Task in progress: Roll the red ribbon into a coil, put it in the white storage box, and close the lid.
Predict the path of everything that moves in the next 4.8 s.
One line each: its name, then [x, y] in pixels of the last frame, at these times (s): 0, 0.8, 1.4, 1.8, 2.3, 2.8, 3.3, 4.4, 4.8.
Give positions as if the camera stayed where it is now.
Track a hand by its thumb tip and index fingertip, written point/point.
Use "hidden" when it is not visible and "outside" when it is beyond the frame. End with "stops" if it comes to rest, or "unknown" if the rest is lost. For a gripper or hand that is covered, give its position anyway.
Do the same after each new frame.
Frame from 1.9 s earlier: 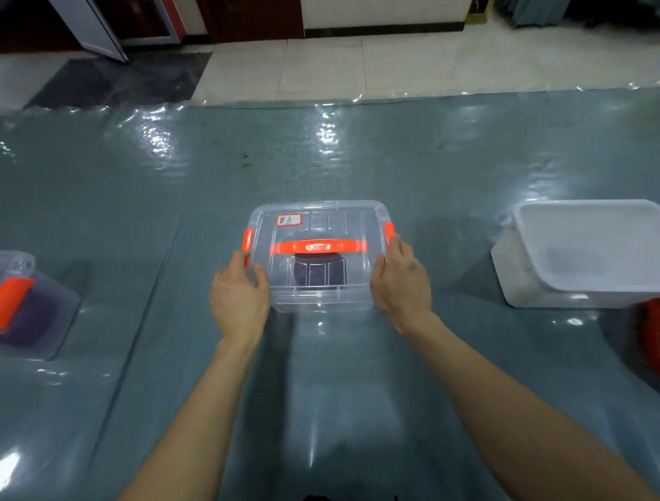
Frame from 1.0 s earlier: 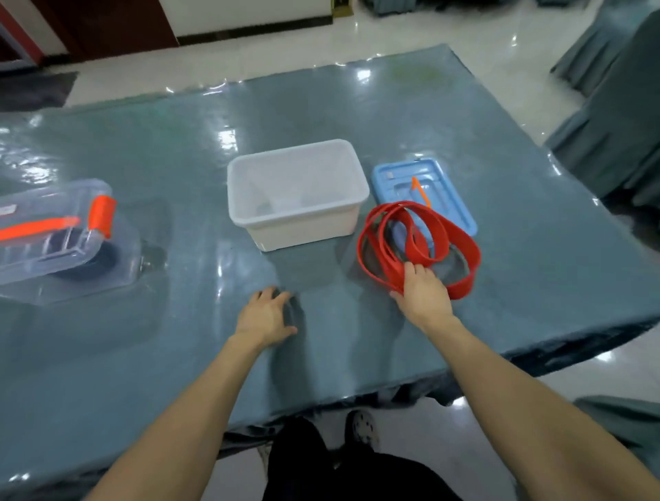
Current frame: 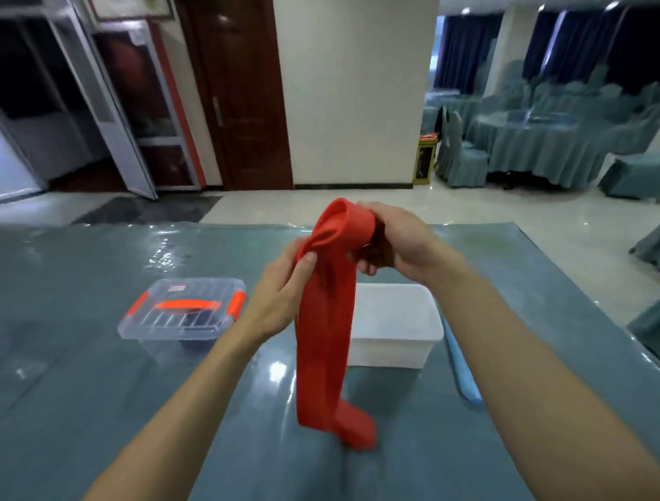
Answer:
red ribbon: [328, 310] [312, 336] [282, 211] [271, 191] [292, 158] [306, 186] [321, 236] [316, 260] [345, 242]
left hand: [314, 249]/[328, 236] [255, 250]/[257, 202] [264, 94]/[252, 74] [263, 72]/[270, 57] [265, 153]/[265, 109] [277, 187]/[284, 159] [291, 238]/[296, 214] [292, 262]/[298, 218] [311, 252]/[315, 221]
right hand: [359, 206]/[349, 238] [257, 195]/[250, 169] [239, 22]/[239, 24] [295, 22]/[293, 23] [263, 160]/[269, 136] [288, 175]/[292, 164] [305, 233]/[315, 216] [294, 266]/[306, 244] [325, 246]/[331, 229]

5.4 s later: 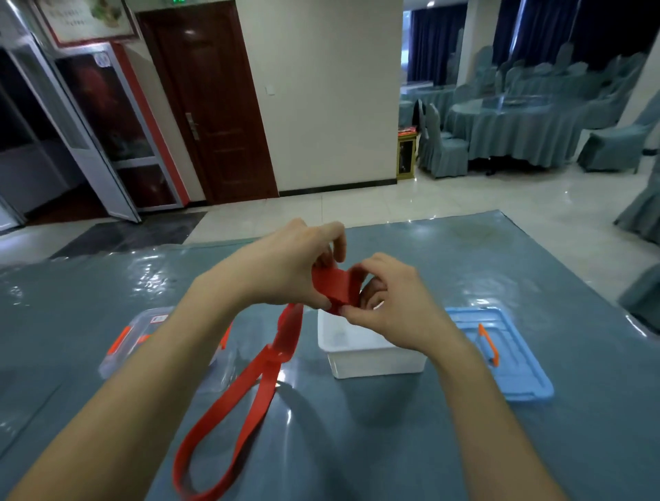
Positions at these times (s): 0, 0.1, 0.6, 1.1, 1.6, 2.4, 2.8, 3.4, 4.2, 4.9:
red ribbon: [336, 286] [350, 273] [382, 311] [385, 345] [405, 304] [394, 324] [398, 238] [372, 223] [356, 252] [377, 298]
left hand: [334, 304]/[340, 256] [348, 291]/[345, 243] [372, 344]/[360, 300] [378, 369]/[387, 309] [400, 325]/[387, 283] [391, 356]/[380, 307] [377, 277]/[371, 242] [367, 247]/[350, 213] [348, 284]/[344, 243] [352, 323]/[351, 282]
right hand: [337, 308]/[345, 282] [357, 297]/[368, 265] [387, 342]/[386, 315] [382, 368]/[389, 335] [408, 329]/[401, 300] [396, 351]/[399, 309] [406, 242]/[407, 220] [377, 238]/[377, 186] [370, 279]/[364, 243] [381, 308]/[384, 273]

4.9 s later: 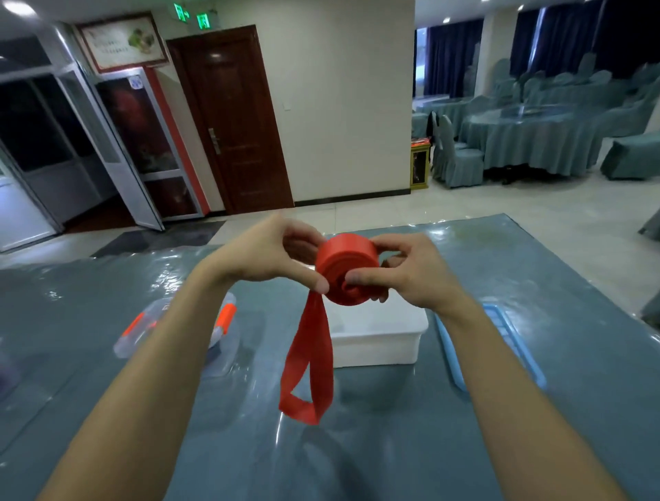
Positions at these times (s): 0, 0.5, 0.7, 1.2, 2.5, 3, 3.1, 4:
red ribbon: [348, 269] [344, 320] [344, 332] [336, 323] [263, 304] [276, 288] [274, 298] [278, 295]
left hand: [322, 288]/[326, 256] [326, 338]/[329, 313] [329, 347]/[338, 310] [296, 450]/[304, 427] [245, 322]/[249, 288] [267, 303]/[271, 276] [268, 313]/[274, 273] [266, 312]/[265, 288]
right hand: [348, 275]/[356, 248] [335, 349]/[349, 309] [329, 348]/[347, 327] [328, 324]/[343, 311] [251, 310]/[265, 291] [264, 300]/[278, 277] [267, 317]/[281, 279] [272, 313]/[288, 284]

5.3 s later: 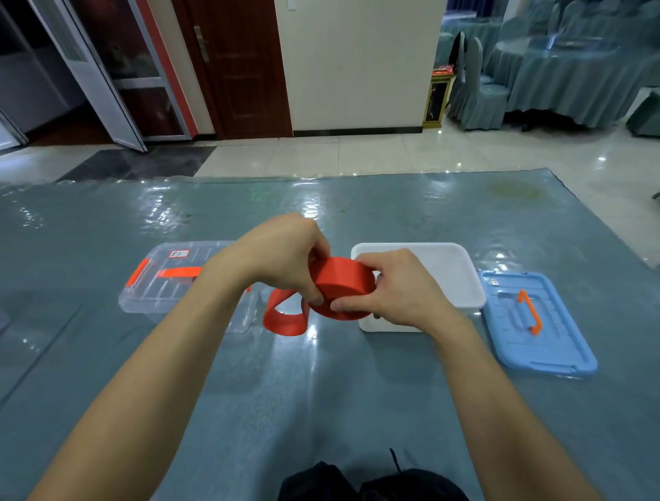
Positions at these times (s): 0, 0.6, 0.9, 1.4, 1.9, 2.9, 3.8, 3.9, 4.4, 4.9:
red ribbon: [341, 287] [345, 286] [362, 279] [431, 254] [452, 250] [419, 256] [401, 296] [401, 296] [409, 295] [409, 292]
blue lid with orange handle: [534, 320] [534, 320] [534, 320] [534, 320] [534, 320] [534, 320] [534, 320] [534, 320] [534, 320] [548, 304]
left hand: [323, 303]/[319, 275] [334, 303]/[323, 278] [352, 285]/[352, 244] [394, 231]/[400, 231] [419, 240]/[421, 229] [404, 257]/[399, 242] [394, 303]/[385, 287] [394, 303]/[386, 287] [394, 293]/[397, 291] [400, 291]/[405, 283]
right hand: [332, 307]/[352, 283] [348, 311]/[356, 256] [363, 288]/[375, 267] [443, 253]/[436, 259] [463, 249]/[448, 258] [416, 283]/[430, 249] [405, 311]/[429, 287] [407, 310]/[429, 286] [494, 271]/[493, 266] [559, 310]/[557, 317]

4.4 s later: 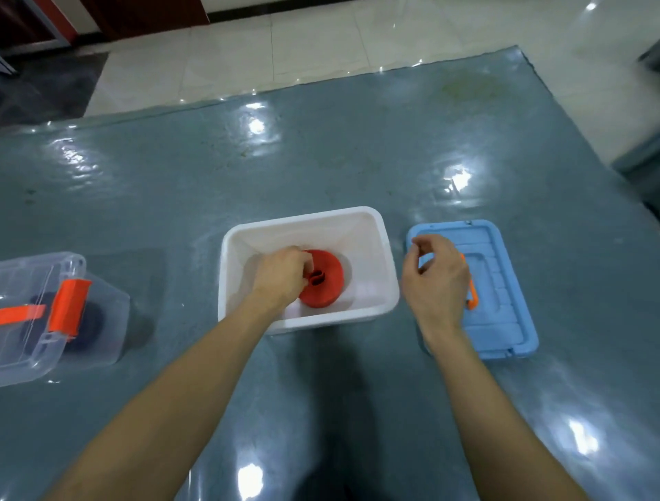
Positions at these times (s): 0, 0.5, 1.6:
blue lid with orange handle: [476, 287] [488, 271] [306, 264]
left hand: [301, 279]/[306, 274] [305, 281]/[313, 264] [230, 289]/[218, 265]
right hand: [415, 249]/[415, 241] [500, 281]/[497, 288] [334, 259]/[319, 242]

